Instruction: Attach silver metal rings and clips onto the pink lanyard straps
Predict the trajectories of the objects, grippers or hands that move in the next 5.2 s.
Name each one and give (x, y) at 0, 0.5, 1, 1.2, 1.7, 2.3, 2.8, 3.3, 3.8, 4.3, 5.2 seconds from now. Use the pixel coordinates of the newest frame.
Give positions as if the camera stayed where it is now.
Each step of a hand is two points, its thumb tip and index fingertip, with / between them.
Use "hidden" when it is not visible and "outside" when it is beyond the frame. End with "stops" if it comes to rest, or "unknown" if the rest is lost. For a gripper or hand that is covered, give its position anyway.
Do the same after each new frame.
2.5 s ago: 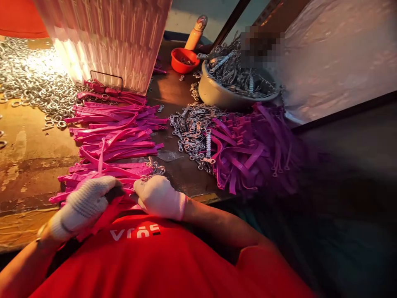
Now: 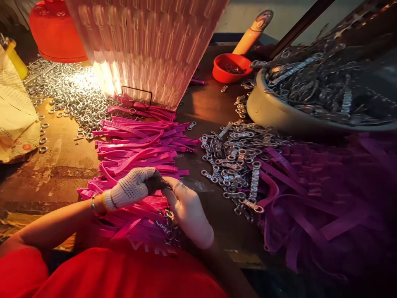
pink lanyard strap: hidden (118, 124) (64, 119) (126, 188) (122, 237) (122, 231) (120, 242) hidden hidden hidden hidden
silver metal clip: (166, 185) (169, 183) (157, 196) (150, 201) (150, 202) (150, 203) (147, 212) hidden hidden hidden hidden
silver metal clip: hidden hidden hidden hidden hidden hidden hidden (205, 173) (144, 201) (134, 207) (145, 198)
left hand: (161, 179)/(157, 184) (110, 124)/(105, 124) (42, 106)/(39, 86) (140, 190)/(137, 190) (147, 199)/(145, 207) (148, 211)/(146, 216) (142, 214)/(138, 222) (134, 204)/(138, 185) (135, 208)/(135, 187) (132, 227)/(141, 208) (137, 211)/(137, 188)
right hand: (164, 189)/(157, 179) (168, 186)/(163, 177) (158, 197)/(151, 189) (153, 204)/(146, 194) (154, 206)/(149, 200) (151, 207)/(148, 193) (146, 219)/(154, 213) (207, 178)/(206, 170) (150, 216)/(138, 204) (137, 226)/(121, 214) (144, 204)/(141, 188)

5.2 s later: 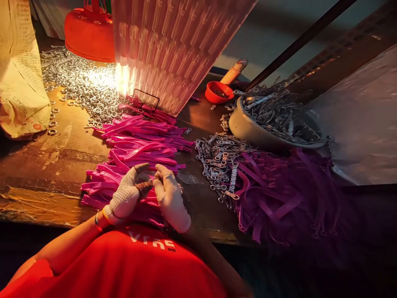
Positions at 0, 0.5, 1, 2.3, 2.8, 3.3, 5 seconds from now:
pink lanyard strap: hidden hidden (152, 112) (136, 215) (138, 206) hidden hidden
silver metal clip: (153, 180) (153, 168) (156, 165) (153, 192) (185, 180) hidden hidden
silver metal clip: hidden hidden hidden hidden hidden (198, 161) (165, 174)
left hand: (153, 182)/(150, 167) (152, 152)/(153, 150) (145, 114)/(144, 116) (153, 197)/(153, 200) (130, 167)/(129, 159) (151, 177)/(150, 161) (163, 134)/(162, 132)
right hand: (156, 180)/(153, 168) (154, 168)/(153, 176) (160, 166)/(154, 160) (155, 197)/(160, 193) (195, 168)/(192, 170) (199, 164)/(197, 162) (165, 177)/(159, 179)

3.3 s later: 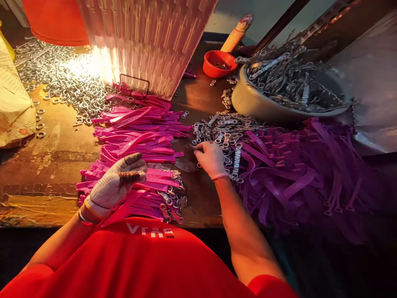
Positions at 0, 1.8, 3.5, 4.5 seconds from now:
pink lanyard strap: hidden (151, 118) (133, 211) (121, 210)
silver metal clip: (196, 147) (158, 167) (151, 187) hidden
left hand: (141, 174)/(140, 156) (154, 124)/(152, 121) (147, 192)/(143, 197) (139, 158)/(145, 146)
right hand: (198, 151)/(196, 149) (156, 171)/(152, 173) (150, 197)/(149, 175) (135, 186)/(150, 173)

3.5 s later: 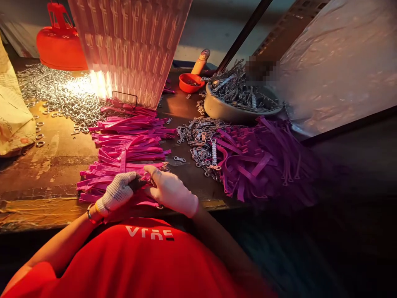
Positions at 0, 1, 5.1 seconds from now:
pink lanyard strap: (131, 201) (121, 202) hidden
left hand: (143, 181)/(140, 187) (134, 157)/(138, 146) unknown
right hand: (146, 186)/(144, 168) (132, 179)/(144, 169) unknown

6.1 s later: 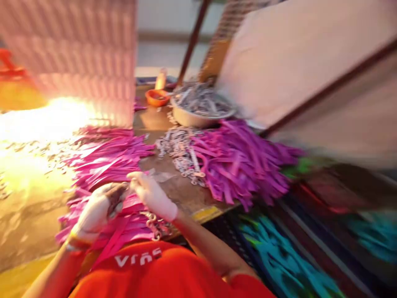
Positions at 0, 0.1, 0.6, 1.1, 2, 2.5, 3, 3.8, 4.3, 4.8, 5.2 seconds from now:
pink lanyard strap: hidden hidden hidden hidden (98, 170) (89, 188) (99, 199) (116, 218) (109, 238) hidden hidden
silver metal clip: (129, 184) (129, 186) (117, 197) (128, 191) (114, 196) (105, 200) (104, 202) (114, 200) (121, 204) hidden hidden
handful of silver metal rings: (115, 204) (110, 207) (109, 213) (117, 200) (87, 209) (75, 196) hidden hidden hidden hidden (115, 203)
left hand: (120, 191)/(123, 197) (118, 192)/(121, 196) (116, 194)/(116, 208) (124, 182)/(124, 194) (93, 189)/(95, 196) (78, 187)/(79, 183) unknown
right hand: (131, 186)/(124, 180) (130, 188)/(123, 181) (119, 199)/(121, 202) (128, 193)/(130, 197) (100, 170)/(104, 170) (105, 200)/(104, 200) (104, 208)/(97, 206) (120, 202)/(112, 192) (123, 205)/(128, 201) (154, 161)/(158, 163) (163, 154)/(162, 154)

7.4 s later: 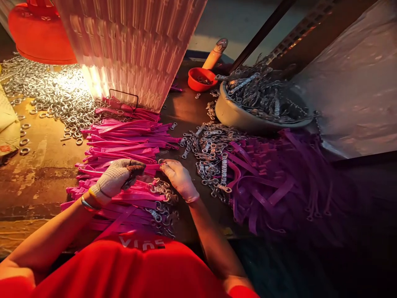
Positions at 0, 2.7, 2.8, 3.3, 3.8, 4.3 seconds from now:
pink lanyard strap: (149, 169) (125, 257) (114, 252) (116, 229) hidden hidden
silver metal clip: hidden hidden hidden hidden (183, 161) (142, 197)
handful of silver metal rings: (131, 177) hidden hidden (107, 192) (130, 197) (130, 211)
left hand: (147, 167)/(144, 175) (125, 233)/(134, 228) (122, 231)/(132, 230) (120, 184)/(126, 173) (143, 184)/(146, 177) (144, 204)/(142, 199)
right hand: (164, 164)/(162, 168) (133, 220)/(138, 222) (135, 221)/(139, 220) (179, 165)/(182, 168) (182, 162)/(180, 161) (144, 200)/(142, 188)

